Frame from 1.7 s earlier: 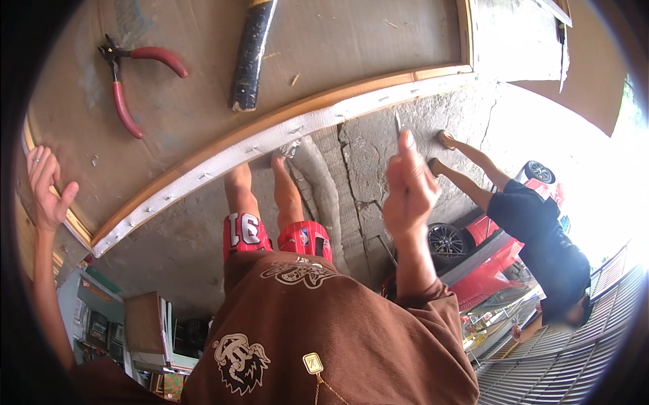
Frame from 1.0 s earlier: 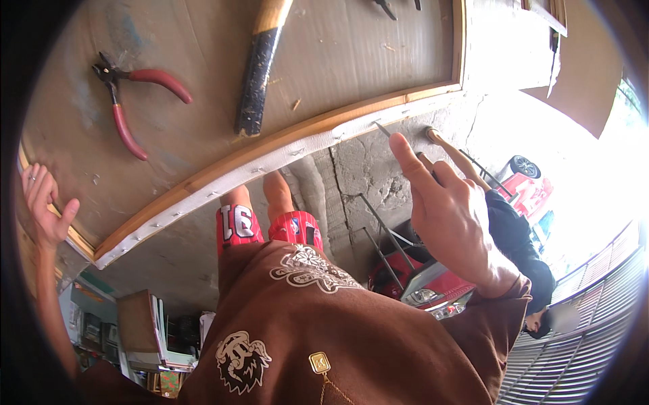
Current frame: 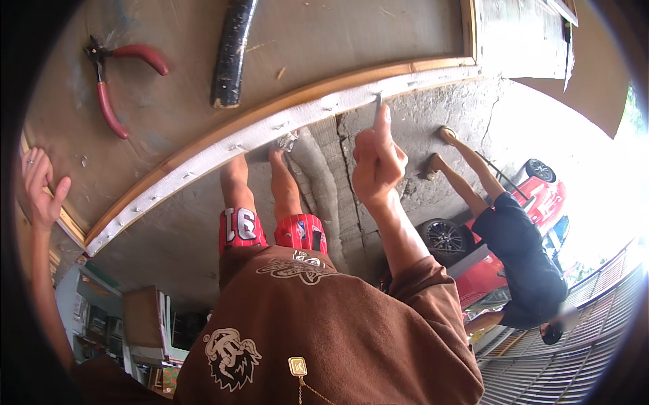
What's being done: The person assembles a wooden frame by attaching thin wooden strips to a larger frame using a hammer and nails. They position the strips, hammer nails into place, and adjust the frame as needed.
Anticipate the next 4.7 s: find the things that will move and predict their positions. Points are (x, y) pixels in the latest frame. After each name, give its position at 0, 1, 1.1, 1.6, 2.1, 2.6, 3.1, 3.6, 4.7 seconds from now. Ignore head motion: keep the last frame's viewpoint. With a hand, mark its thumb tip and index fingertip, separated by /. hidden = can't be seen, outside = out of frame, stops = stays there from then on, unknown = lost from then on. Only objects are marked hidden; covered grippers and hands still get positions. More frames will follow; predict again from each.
black-handled screwdriver: (378, 109) (459, 149) (463, 146) (426, 136) (395, 111) (436, 94) (472, 130) (422, 117) (471, 100)
left hand: (64, 174)/(45, 181) (69, 179)/(46, 186) (72, 185)/(48, 191) (79, 199)/(54, 201) (67, 176)/(43, 181) (66, 176)/(44, 182) (74, 188)/(51, 193) (66, 189)/(47, 192) (70, 184)/(47, 187)
right hand: (363, 134)/(374, 103) (457, 164)/(433, 113) (466, 164)/(435, 110) (438, 159)/(424, 120) (378, 121)/(396, 96) (446, 130)/(444, 92) (470, 151)/(441, 104) (409, 139)/(419, 105) (480, 135)/(475, 95)

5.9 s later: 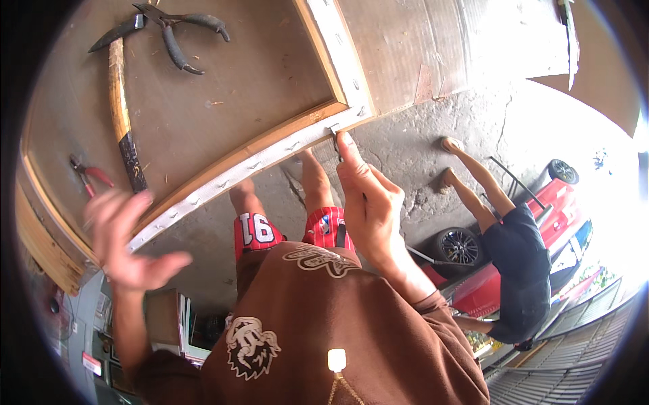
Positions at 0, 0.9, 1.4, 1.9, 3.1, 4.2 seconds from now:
black-handled screwdriver: (338, 148) (343, 152) (345, 151) (337, 160) (321, 130) (326, 131)
left hand: (174, 256)/(131, 194) (301, 166)/(305, 122) (298, 159)/(304, 117) (291, 157)/(296, 119) (263, 163)/(264, 127) (264, 158)/(264, 123)
right hand: (348, 174)/(345, 136) (363, 193)/(351, 150) (353, 180)/(348, 139) (341, 165)/(342, 135) (393, 172)/(345, 129) (337, 135)/(334, 118)

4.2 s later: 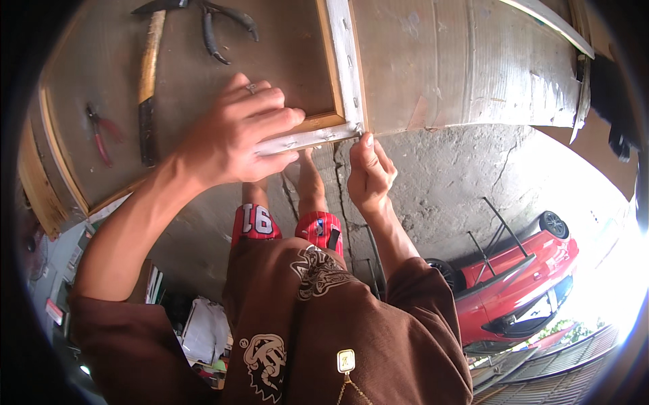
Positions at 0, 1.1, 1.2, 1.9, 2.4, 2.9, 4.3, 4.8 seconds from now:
black-handled screwdriver: (361, 142) (467, 98) stops
red-handled cutting pliers: (99, 127) (99, 127) (109, 125) (109, 250) (107, 238) (97, 240) (116, 253) (145, 285)
left hand: (285, 152)/(297, 118) (75, 131)/(67, 123) (80, 119)/(72, 111) (81, 101)/(74, 98) (81, 98)/(75, 98) (82, 103)/(73, 107) (81, 109)/(74, 103) (92, 80)/(74, 63)
right hand: (360, 146)/(366, 129) (142, 148)/(147, 130) (144, 141)/(148, 123) (132, 237)/(136, 235) (126, 229)/(138, 235) (119, 233)/(132, 245) (123, 241)/(133, 239) (148, 261)/(155, 260)

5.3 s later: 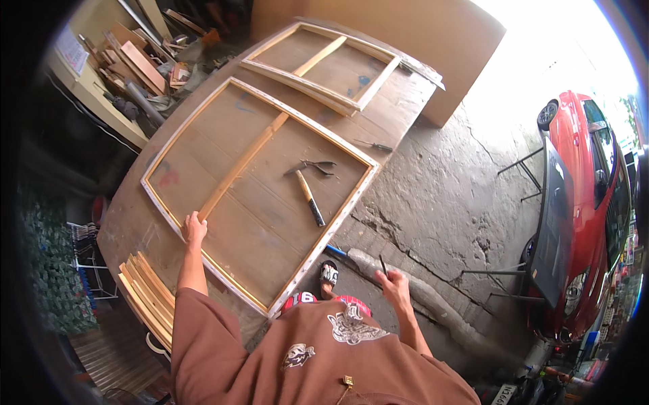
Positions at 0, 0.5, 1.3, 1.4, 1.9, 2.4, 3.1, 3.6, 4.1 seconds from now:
red-handled cutting pliers: (385, 270) (349, 281) (285, 318) (285, 318) (285, 316) (284, 317) (288, 319) (294, 317) (293, 317)
large wooden frame with crossbar: (253, 182) (254, 190) (235, 229) stops
left hand: (205, 221)/(195, 210) (247, 268)/(235, 256) (266, 310)/(269, 301) (267, 311)/(272, 303) (273, 310)/(275, 306) (274, 309)/(276, 305) (277, 309)/(278, 305) (282, 311)/(283, 307) (278, 307)/(276, 306)
right hand: (377, 273)/(385, 282) (348, 281)/(353, 292) (285, 323)/(292, 327) (284, 322)/(293, 326) (284, 321)/(296, 327) (281, 318)/(292, 327) (289, 316)/(284, 326) (291, 318)/(299, 327) (290, 319)/(297, 328)

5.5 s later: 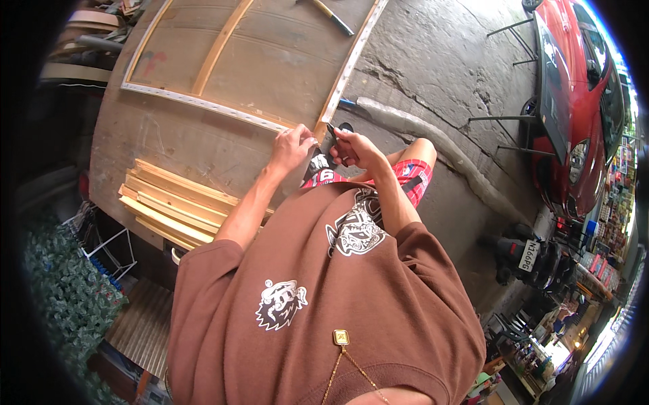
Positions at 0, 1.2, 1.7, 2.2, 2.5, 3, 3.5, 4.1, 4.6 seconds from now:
red-handled cutting pliers: (336, 140) (340, 127) (340, 124) (337, 120) (341, 125) (349, 121) (355, 128) (343, 116) (352, 100)
left hand: (312, 139)/(307, 138) (316, 127)/(313, 125) (308, 118)/(308, 111) (314, 121)/(314, 119) (311, 115)/(311, 112) (312, 104)/(321, 105) (340, 109)/(345, 117) (326, 100)/(337, 110) (335, 100)/(325, 115)
right hand: (335, 129)/(343, 147) (336, 130)/(347, 137) (335, 127)/(349, 133) (330, 123)/(348, 123) (335, 121)/(351, 136) (347, 120)/(353, 138) (353, 130)/(367, 135) (339, 122)/(351, 125) (347, 103)/(361, 113)

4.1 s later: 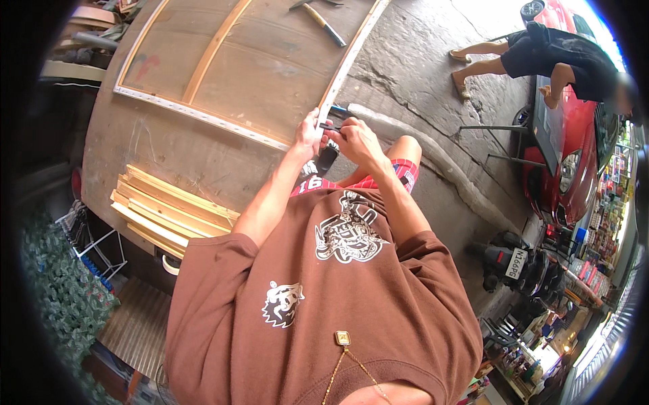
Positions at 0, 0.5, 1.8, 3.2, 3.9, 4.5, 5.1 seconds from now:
red-handled cutting pliers: (335, 129) (344, 111) (335, 121) (346, 113) (352, 81) (346, 88) (348, 89)
left hand: (318, 111)/(329, 122) (327, 111)/(317, 126) (313, 116)/(313, 126) (324, 120)/(321, 125) (332, 129)/(328, 132) (338, 138)/(333, 136) (334, 135)/(330, 135)
right hand: (330, 135)/(341, 138) (339, 115)/(352, 125) (332, 112)/(339, 133) (346, 101)/(354, 119) (351, 80)/(366, 92) (345, 89)/(357, 95) (343, 86)/(360, 99)

